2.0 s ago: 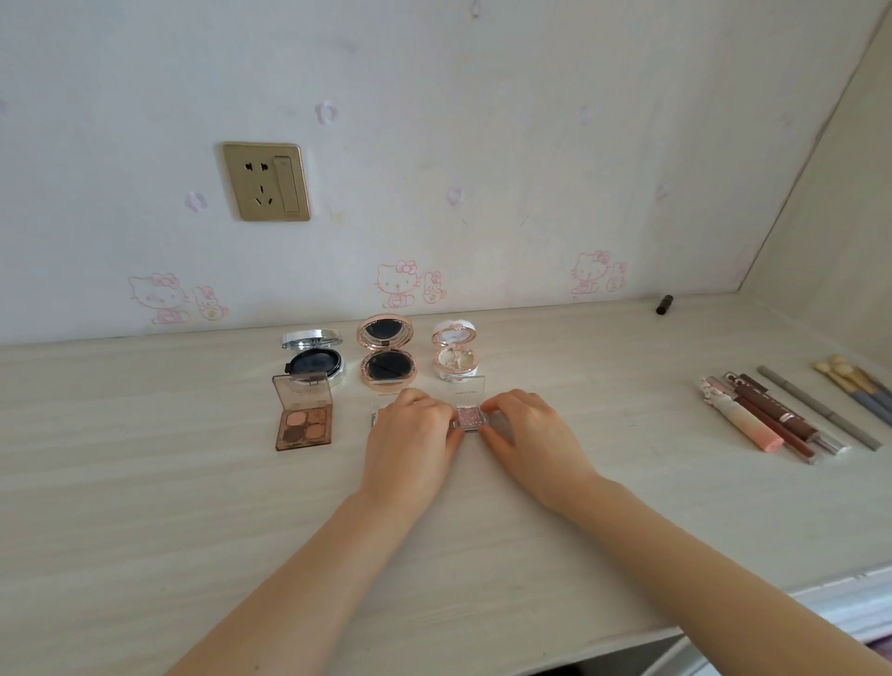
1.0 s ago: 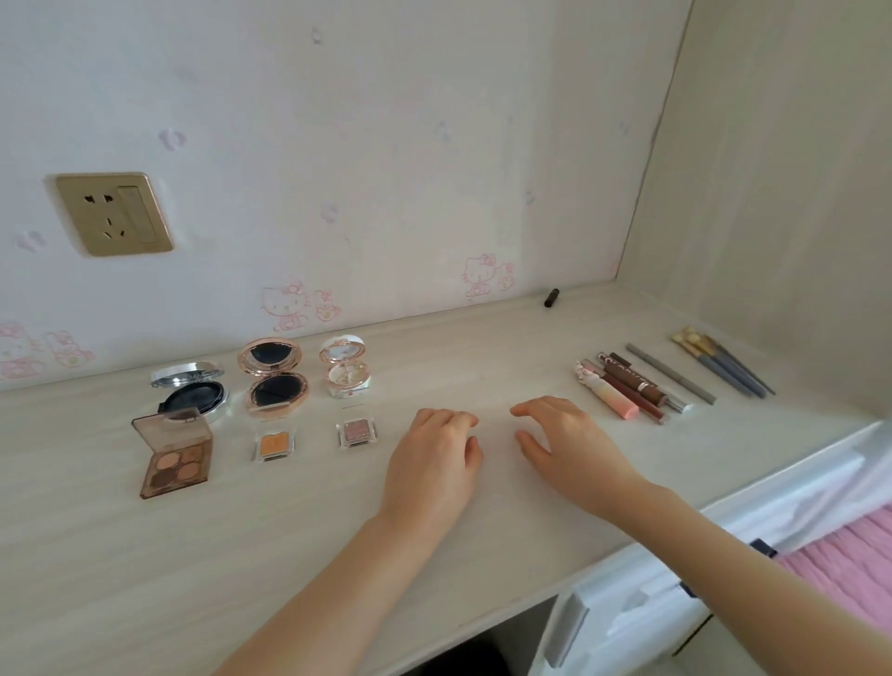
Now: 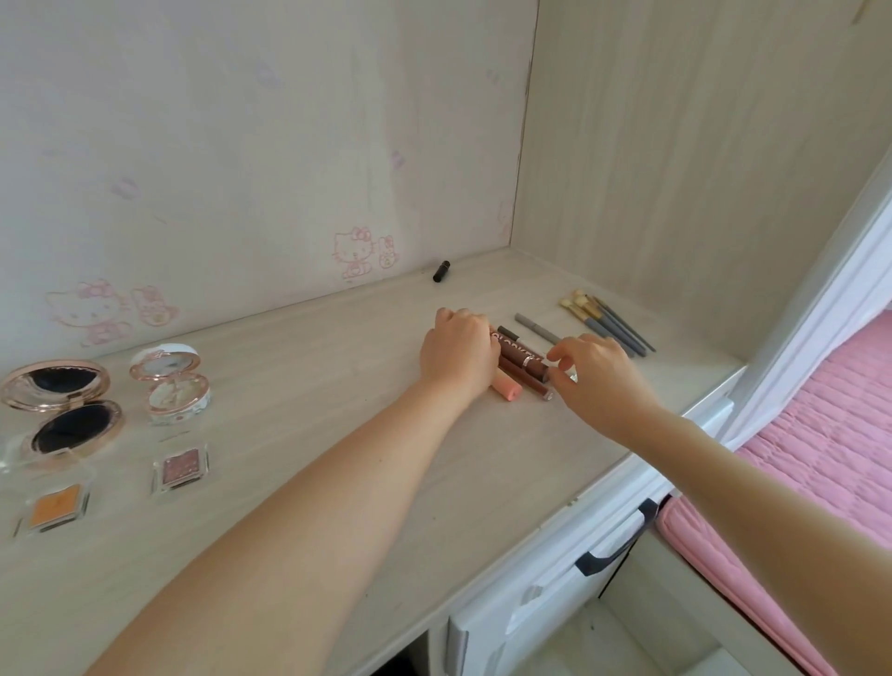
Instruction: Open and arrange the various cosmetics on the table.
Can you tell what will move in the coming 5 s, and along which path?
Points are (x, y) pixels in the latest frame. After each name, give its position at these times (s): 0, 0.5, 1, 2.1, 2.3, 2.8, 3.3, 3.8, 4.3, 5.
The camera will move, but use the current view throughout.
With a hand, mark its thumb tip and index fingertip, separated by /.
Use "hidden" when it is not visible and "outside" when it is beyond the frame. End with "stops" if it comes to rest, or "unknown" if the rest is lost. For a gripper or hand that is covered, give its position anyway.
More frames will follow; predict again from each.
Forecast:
brown and rose-gold lipstick: (537, 368) (534, 364) (534, 345) (148, 569) (43, 602) outside outside outside outside outside
brown lipstick cap: (511, 351) (516, 349) (505, 326) (93, 540) outside outside outside (48, 602) (56, 612) (68, 596)
left hand: (486, 329)/(485, 330) (503, 326)/(490, 339) (487, 302)/(477, 306) (70, 516)/(89, 503) (32, 568)/(69, 555) outside/(2, 605) outside (32, 625)/(44, 604) (58, 605)/(72, 586) (42, 650)/(15, 609)
right hand: (553, 363)/(550, 353) (545, 368)/(546, 359) (547, 354)/(536, 340) (186, 575)/(164, 563) (71, 617)/(73, 598) outside (21, 576)/(29, 574) (76, 597)/(58, 576) (96, 598)/(75, 575) (123, 588)/(95, 535)

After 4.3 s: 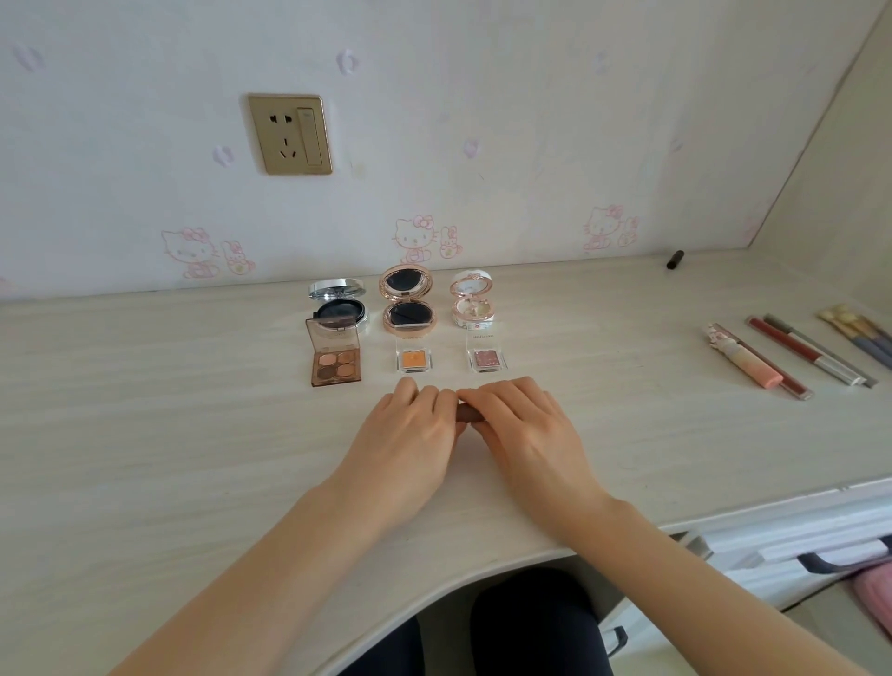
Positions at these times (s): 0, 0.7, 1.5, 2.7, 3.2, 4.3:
brown and rose-gold lipstick: (431, 410) (438, 409) (451, 378) (537, 294) (523, 294) (522, 290)
brown lipstick cap: (468, 413) (484, 404) (519, 386) (567, 303) (541, 294) (537, 291)
left hand: (462, 410)/(450, 407) (468, 429)/(433, 405) (449, 392)/(452, 395) (531, 286)/(534, 285) (516, 287)/(518, 287) (513, 269)/(512, 255)
right hand: (475, 416)/(464, 398) (490, 416)/(482, 377) (514, 398)/(514, 377) (561, 314)/(561, 303) (536, 307)/(539, 294) (581, 313)/(580, 297)

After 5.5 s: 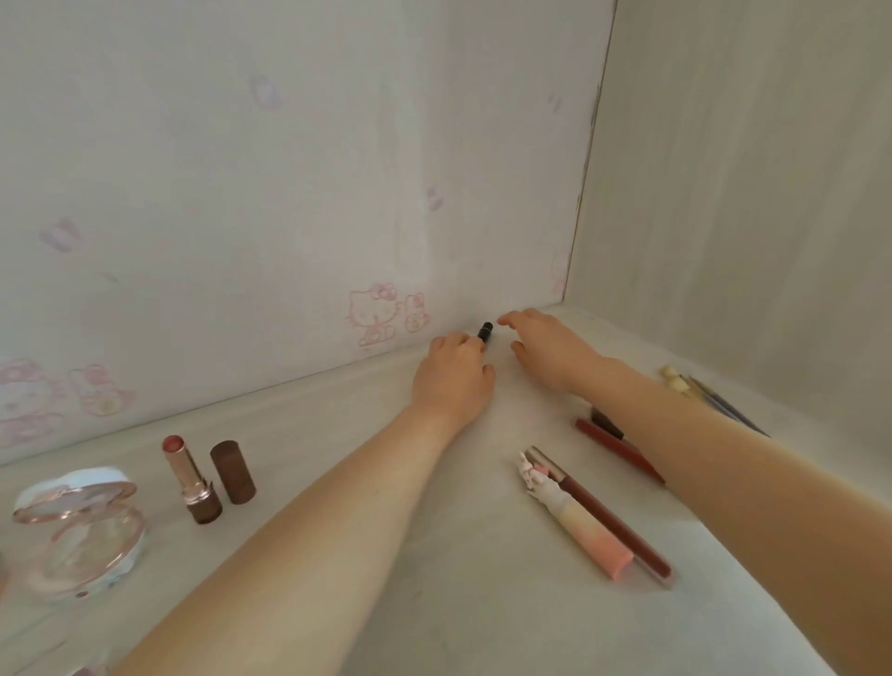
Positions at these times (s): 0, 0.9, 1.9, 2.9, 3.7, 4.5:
small black lipstick: (482, 337) (481, 366) outside outside hidden hidden
small black lipstick cap: (486, 328) (500, 365) outside outside outside outside
left hand: (483, 360)/(478, 338) (470, 366)/(476, 361) outside outside outside unknown
right hand: (518, 341)/(501, 316) (509, 363)/(494, 362) outside outside outside outside

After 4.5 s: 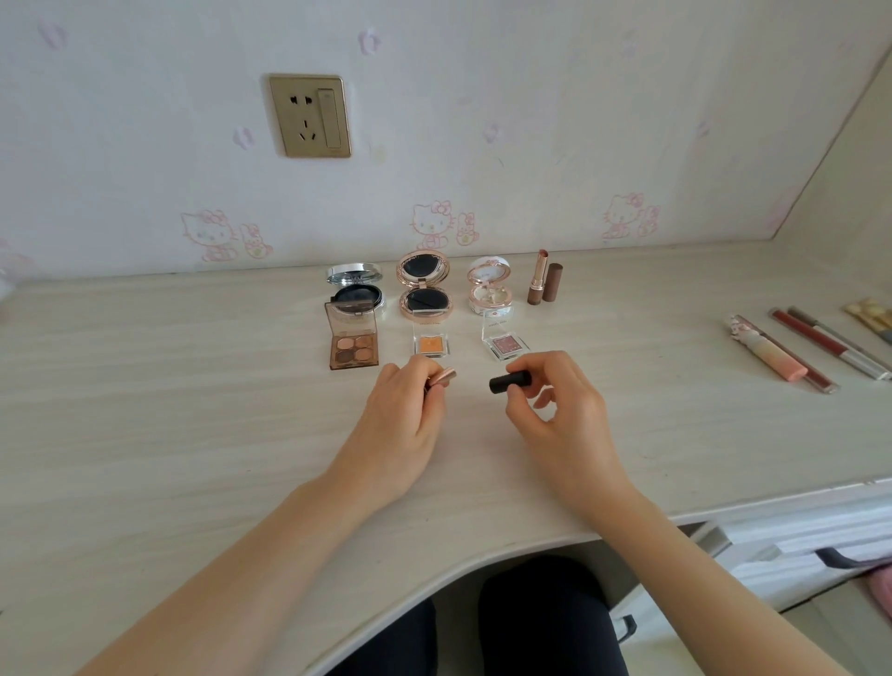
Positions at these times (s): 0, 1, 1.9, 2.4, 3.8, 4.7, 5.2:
small black lipstick: (440, 379) (568, 334) (561, 304) (553, 299) stops
small black lipstick cap: (509, 381) (611, 327) (581, 304) (567, 304) stops
left hand: (443, 385)/(446, 392) (564, 327)/(575, 312) (560, 311)/(567, 304) (552, 300)/(545, 297) (557, 318)/(557, 315) (552, 311)/(536, 292) (639, 322)/(631, 307)
right hand: (511, 389)/(508, 372) (606, 334)/(599, 324) (579, 309)/(577, 301) (567, 311)/(568, 308) (570, 308)/(572, 304) (576, 309)/(579, 290) (697, 340)/(692, 318)

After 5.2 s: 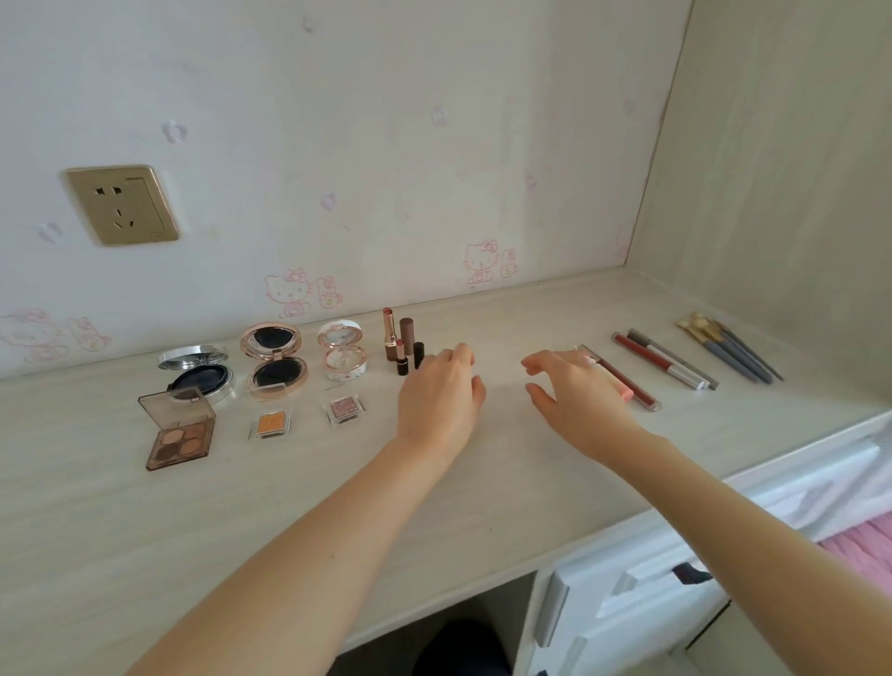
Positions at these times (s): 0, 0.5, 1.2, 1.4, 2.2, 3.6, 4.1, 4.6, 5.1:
peach lip gloss with white bunny cap: (617, 386) (617, 386) (595, 384) (587, 387) (419, 423) (282, 460) (277, 466) (277, 470) (288, 472)
left hand: (472, 370)/(467, 355) (565, 360)/(558, 347) (562, 366)/(573, 353) (557, 371)/(562, 367) (387, 413)/(381, 390) (297, 491)/(277, 471) (292, 489)/(280, 479) (292, 485)/(281, 477) (293, 491)/(289, 473)
right hand: (530, 379)/(526, 358) (635, 397)/(612, 361) (613, 391)/(613, 378) (615, 397)/(611, 367) (445, 459)/(440, 438) (265, 455)/(290, 455) (275, 459)/(267, 454) (269, 469)/(286, 436) (274, 463)/(297, 437)

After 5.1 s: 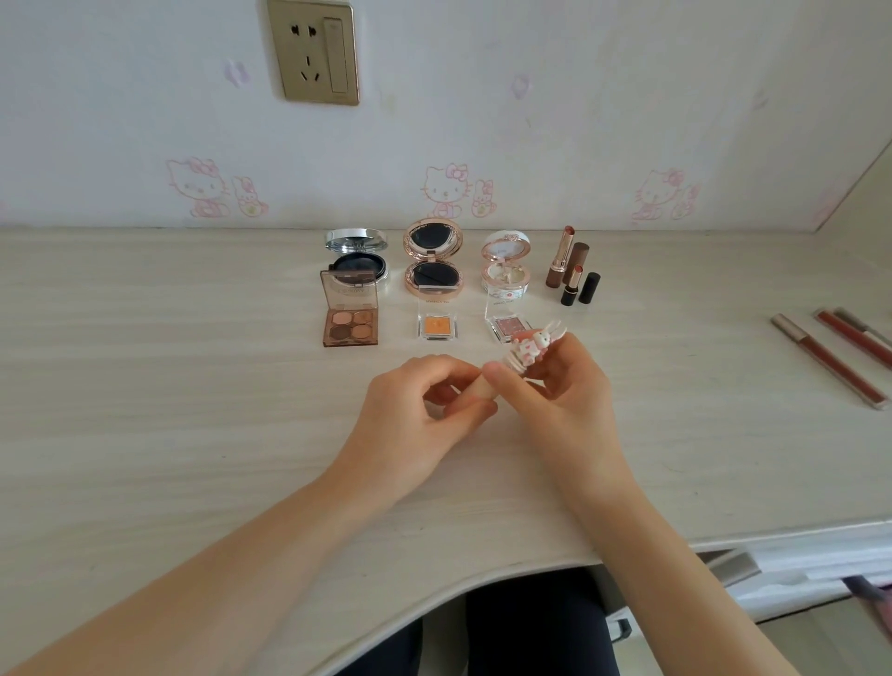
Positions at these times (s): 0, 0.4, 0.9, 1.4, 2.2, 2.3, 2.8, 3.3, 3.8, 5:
peach lip gloss with white bunny cap: (489, 381) (487, 379) (490, 372) (494, 369) (561, 377) (582, 365) (582, 351) (572, 359) (574, 361) (560, 348)
left hand: (494, 402)/(489, 382) (489, 395)/(493, 376) (485, 390)/(490, 370) (481, 385)/(485, 355) (579, 416)/(569, 386) (606, 405)/(611, 377) (625, 395)/(612, 370) (624, 396)/(611, 352) (619, 403)/(618, 367) (777, 358)/(777, 337)
right hand: (484, 369)/(504, 346) (487, 368)/(515, 338) (501, 366)/(524, 321) (512, 361)/(526, 334) (586, 341)/(580, 314) (600, 334)/(592, 314) (588, 328)/(575, 317) (569, 334)/(565, 330) (566, 330)/(564, 326) outside/(883, 377)

